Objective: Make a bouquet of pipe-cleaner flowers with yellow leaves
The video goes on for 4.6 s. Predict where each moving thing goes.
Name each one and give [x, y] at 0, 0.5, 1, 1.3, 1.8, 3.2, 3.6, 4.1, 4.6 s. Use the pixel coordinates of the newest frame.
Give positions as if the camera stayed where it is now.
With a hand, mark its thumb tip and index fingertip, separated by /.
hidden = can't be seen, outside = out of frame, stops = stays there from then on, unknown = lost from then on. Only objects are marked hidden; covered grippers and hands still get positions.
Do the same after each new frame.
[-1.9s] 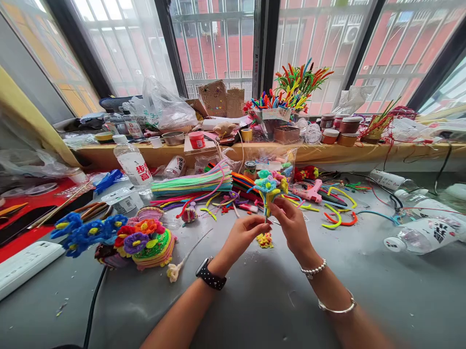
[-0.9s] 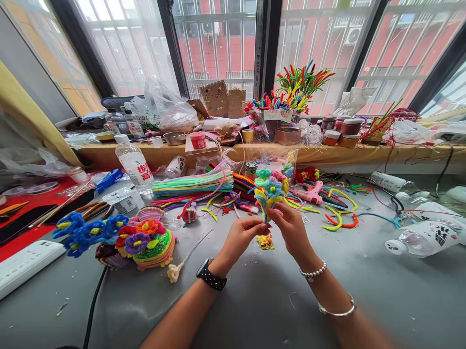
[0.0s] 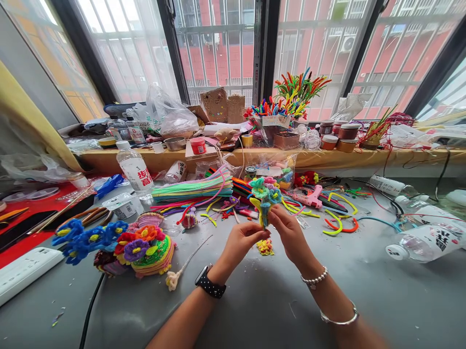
small multicolored pipe-cleaner bouquet with yellow leaves: [264, 198] [262, 200] [251, 192] [254, 191] [264, 198] [265, 199] [259, 199] stops
left hand: [270, 233]/[268, 236] [265, 229]/[264, 230] [257, 220]/[255, 221] [257, 220]/[257, 220] [265, 227]/[263, 229] [269, 230]/[264, 235] [271, 234]/[264, 238] [270, 233]/[265, 235] [268, 228]/[262, 234]
right hand: [269, 213]/[266, 225] [261, 221]/[255, 216] [270, 210]/[263, 213] [273, 209]/[269, 206] [281, 210]/[282, 205] [266, 214]/[264, 218] [263, 217]/[257, 215] [266, 215]/[258, 217] [259, 220]/[261, 224]

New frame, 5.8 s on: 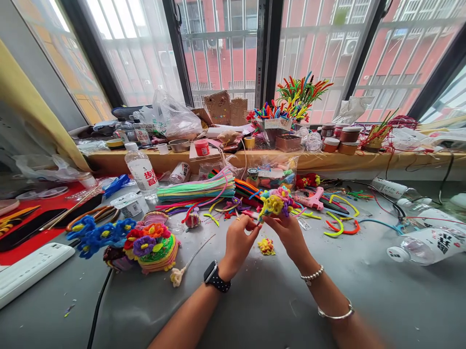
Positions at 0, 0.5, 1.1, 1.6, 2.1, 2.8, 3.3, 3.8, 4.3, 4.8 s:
small multicolored pipe-cleaner bouquet with yellow leaves: [273, 204] [272, 199] [264, 203] [243, 194] [258, 199] [264, 203] [271, 207] [268, 204] [264, 204] [264, 202]
left hand: [261, 225]/[255, 232] [265, 225]/[263, 229] [259, 223]/[260, 225] [246, 213]/[245, 214] [267, 228]/[270, 232] [270, 233]/[273, 235] [274, 240]/[277, 244] [271, 233]/[272, 235] [268, 230]/[272, 233] [265, 226]/[268, 232]
right hand: [264, 218]/[264, 214] [268, 216]/[262, 208] [259, 224]/[259, 217] [266, 218]/[265, 217] [266, 217]/[262, 212] [283, 206]/[269, 211] [279, 211]/[276, 210] [280, 209]/[281, 204] [275, 215]/[273, 211] [264, 218]/[267, 216]

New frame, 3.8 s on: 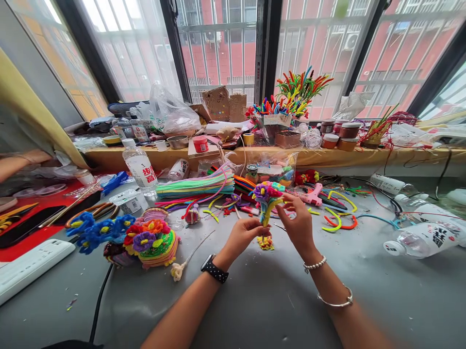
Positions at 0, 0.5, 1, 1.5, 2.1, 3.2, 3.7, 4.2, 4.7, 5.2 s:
left hand: [270, 228]/[270, 230] [267, 225]/[271, 229] [264, 221]/[267, 228] [267, 227]/[268, 229] [267, 226]/[267, 231] [268, 225]/[268, 229] [270, 229]/[268, 233] [269, 229]/[264, 233] [270, 229]/[262, 235] [269, 226]/[265, 232]
right hand: [279, 205]/[280, 200] [274, 211]/[271, 207] [263, 213]/[266, 211] [262, 215]/[261, 213] [262, 213]/[262, 217] [264, 213]/[261, 212] [265, 212]/[262, 212] [262, 216]/[260, 214] [262, 215]/[264, 219] [260, 217]/[261, 222]

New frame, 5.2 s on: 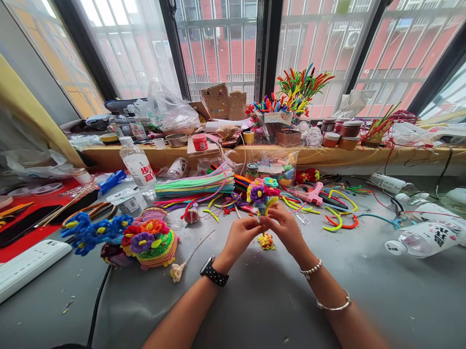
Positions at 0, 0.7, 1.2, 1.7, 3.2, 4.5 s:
right hand: [261, 217]/[261, 222] [267, 215]/[259, 219] [270, 218]/[264, 221] [265, 217]/[260, 214] [265, 215]/[260, 213] [265, 213]/[267, 214]

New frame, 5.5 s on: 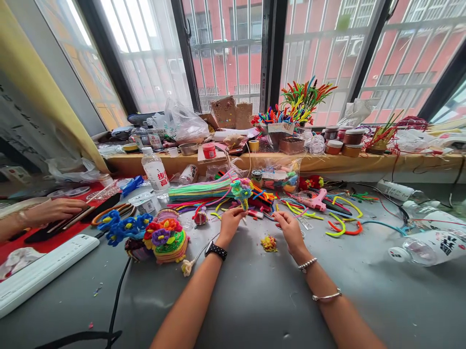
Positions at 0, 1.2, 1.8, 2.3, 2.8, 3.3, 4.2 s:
small multicolored pipe-cleaner bouquet with yellow leaves: [242, 193] [245, 211] [244, 210] [240, 217] [240, 217] [238, 212] [220, 207]
left hand: [248, 212]/[248, 215] [230, 210]/[235, 211] [216, 219]/[219, 221] [213, 225]/[217, 226] [221, 231]/[227, 221] [223, 226]/[230, 222] [216, 213]/[217, 210]
right hand: [275, 212]/[272, 216] [275, 214]/[279, 196] [282, 208]/[284, 199] [280, 210]/[281, 203] [273, 215]/[278, 206] [274, 219]/[276, 209] unknown

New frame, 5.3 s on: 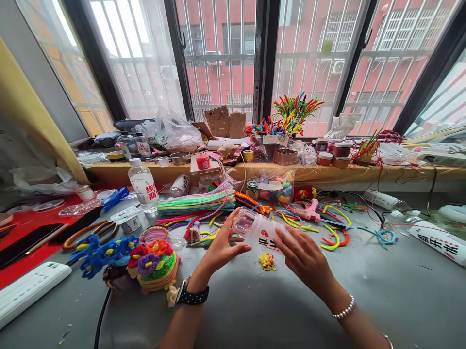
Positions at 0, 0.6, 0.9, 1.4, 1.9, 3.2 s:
clear plastic water bottle with white label and black lettering: [264, 232] [258, 213] [274, 212] [254, 205] [204, 191] [202, 192]
pink hot glue gun: [307, 211] [307, 211] [307, 211] [307, 211] [307, 211] [321, 188]
left hand: [251, 245]/[240, 209] [234, 224]/[223, 213] [260, 245]/[248, 228] [260, 251]/[256, 224] [228, 225]/[232, 219] [235, 225]/[233, 217]
right hand: [290, 252]/[274, 241] [274, 255]/[274, 236] [265, 214]/[266, 208] [237, 219]/[251, 202] [293, 202]/[288, 203] [337, 191]/[334, 193]

